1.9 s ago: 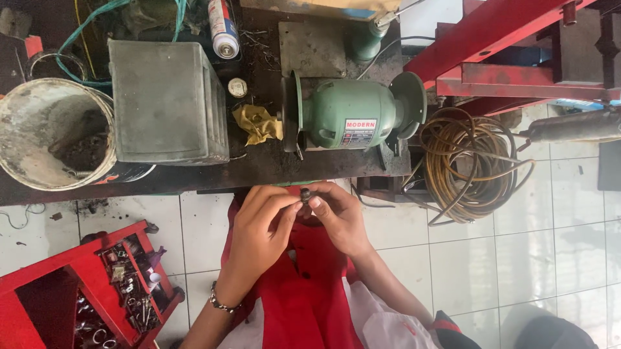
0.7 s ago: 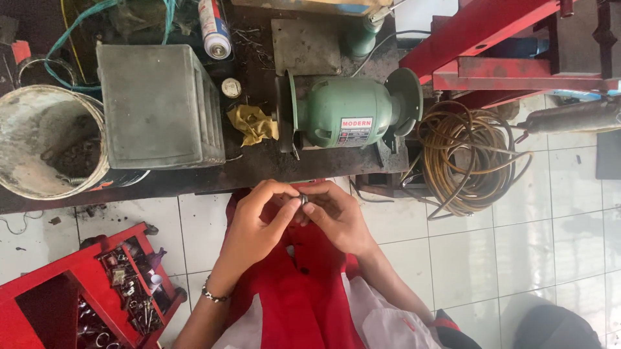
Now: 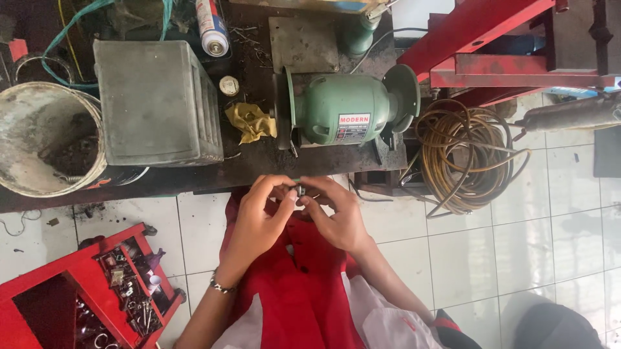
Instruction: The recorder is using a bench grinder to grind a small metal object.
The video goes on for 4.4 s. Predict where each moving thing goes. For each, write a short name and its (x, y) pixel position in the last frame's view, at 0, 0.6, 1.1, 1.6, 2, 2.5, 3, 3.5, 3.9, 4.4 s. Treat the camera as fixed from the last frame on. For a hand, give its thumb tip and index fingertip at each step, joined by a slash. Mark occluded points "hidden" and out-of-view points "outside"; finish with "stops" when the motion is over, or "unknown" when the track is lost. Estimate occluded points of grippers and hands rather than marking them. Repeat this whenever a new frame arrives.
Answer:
small round metal part: (299, 191) (299, 163) (299, 162) (304, 161) (302, 153) (305, 157) (305, 156) (308, 154) stops
left hand: (295, 196)/(292, 185) (298, 190)/(294, 164) (297, 192)/(293, 166) (288, 195)/(286, 170) (277, 184)/(279, 162) (276, 178)/(281, 163) stops
right hand: (306, 200)/(301, 179) (304, 171)/(306, 159) (300, 170)/(303, 154) (302, 168)/(311, 156) (301, 163)/(308, 153) (302, 163)/(312, 159) (303, 162)/(313, 159) stops

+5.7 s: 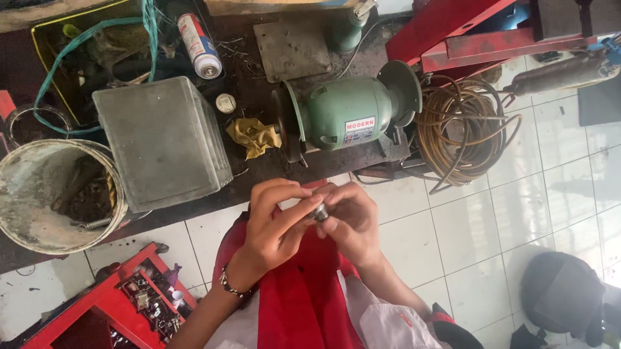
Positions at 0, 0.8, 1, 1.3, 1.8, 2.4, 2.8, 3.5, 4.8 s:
small round metal part: (321, 212) (323, 220) (321, 211) (313, 167) (307, 163) (307, 164) (306, 164) (307, 161) (316, 189)
left hand: (313, 213)/(317, 195) (313, 222)/(327, 201) (313, 216)/(326, 192) (287, 199)/(279, 169) (274, 198)/(268, 173) (275, 199)/(271, 175) (277, 201)/(273, 177) (275, 205)/(272, 182) (307, 195)/(305, 175)
right hand: (332, 220)/(332, 201) (330, 232)/(334, 209) (327, 224)/(332, 203) (312, 177)/(318, 166) (304, 171)/(314, 166) (304, 171)/(317, 168) (302, 171)/(315, 168) (303, 166)/(317, 164) (326, 195)/(322, 178)

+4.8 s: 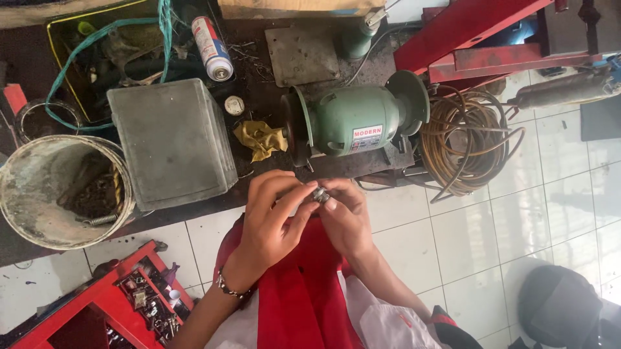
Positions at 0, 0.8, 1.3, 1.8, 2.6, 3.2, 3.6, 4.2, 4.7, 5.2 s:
small round metal part: (321, 196) (316, 202) (316, 202) (312, 186) (312, 163) (316, 159) (321, 162) (316, 160) stops
left hand: (313, 202)/(311, 182) (310, 204)/(311, 198) (310, 201)/(310, 195) (298, 190)/(298, 184) (277, 197)/(278, 188) (279, 196)/(280, 188) (281, 196)/(282, 189) (278, 197)/(280, 191) stops
right hand: (331, 202)/(327, 184) (323, 211)/(315, 189) (324, 211)/(315, 192) (318, 200)/(314, 179) (312, 169)/(319, 161) (318, 166)/(323, 159) (332, 165)/(325, 155) (315, 168)/(325, 152) (313, 170)/(328, 158) (313, 169)/(328, 160)

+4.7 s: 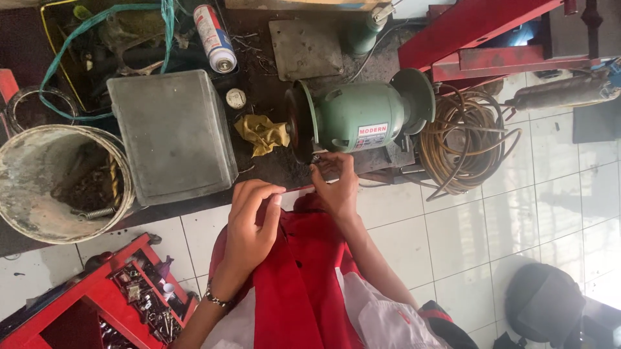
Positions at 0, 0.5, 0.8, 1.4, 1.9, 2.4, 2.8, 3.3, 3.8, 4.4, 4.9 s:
small round metal part: (315, 160) (316, 160) (316, 159) (325, 174) (319, 178) (314, 177) (314, 163) (315, 161) (319, 159) (320, 180) (330, 197)
left hand: (278, 198)/(280, 192) (278, 199)/(281, 192) (279, 199)/(281, 194) (316, 187)/(314, 167) (310, 186)/(316, 168) (302, 187)/(312, 168) (285, 185)/(282, 163) (285, 185)/(282, 163) (286, 184)/(285, 164) (314, 190)/(316, 167) (316, 202)/(325, 187)
right hand: (313, 167)/(329, 156) (313, 166)/(330, 158) (313, 166)/(330, 159) (337, 177)/(332, 167) (330, 183)/(325, 173) (321, 184)/(321, 172) (312, 170)/(327, 159) (313, 167)/(328, 160) (320, 165)/(335, 157) (332, 182)/(327, 172) (339, 199)/(337, 186)

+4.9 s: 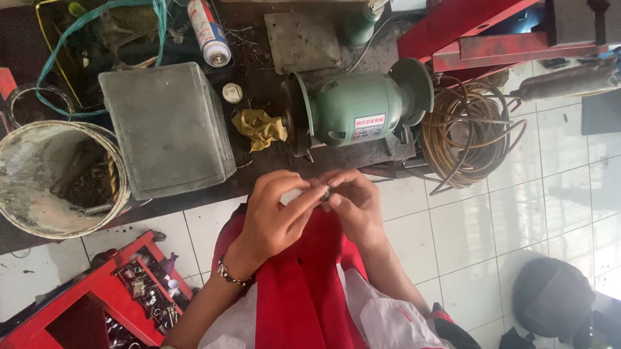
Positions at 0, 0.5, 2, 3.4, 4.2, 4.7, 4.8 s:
small round metal part: (325, 194) (329, 201) (326, 177) (331, 162) (313, 156) stops
left hand: (311, 200)/(318, 184) (318, 207)/(320, 208) (262, 176)/(257, 161) (273, 188)/(271, 187) (266, 186)/(254, 162) (277, 187)/(273, 170) (282, 185)/(280, 172)
right hand: (334, 196)/(332, 183) (339, 208)/(339, 193) (340, 181)/(336, 170) (344, 165)/(332, 155) (313, 162)/(320, 152) stops

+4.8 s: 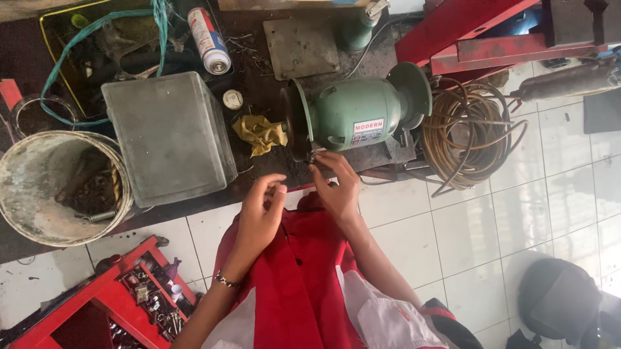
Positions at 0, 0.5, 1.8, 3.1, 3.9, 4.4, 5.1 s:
small round metal part: (312, 159) (306, 177) (313, 156) (317, 160) (307, 157) (306, 159) (305, 164)
left hand: (283, 188)/(281, 175) (303, 187)/(303, 173) (283, 185)/(269, 165) (280, 186)/(268, 166) stops
right hand: (314, 167)/(319, 157) (309, 191)/(315, 176) (315, 160)/(317, 157) (318, 161)/(319, 161) (308, 165)/(314, 159) (307, 166)/(314, 161) (305, 170)/(312, 164)

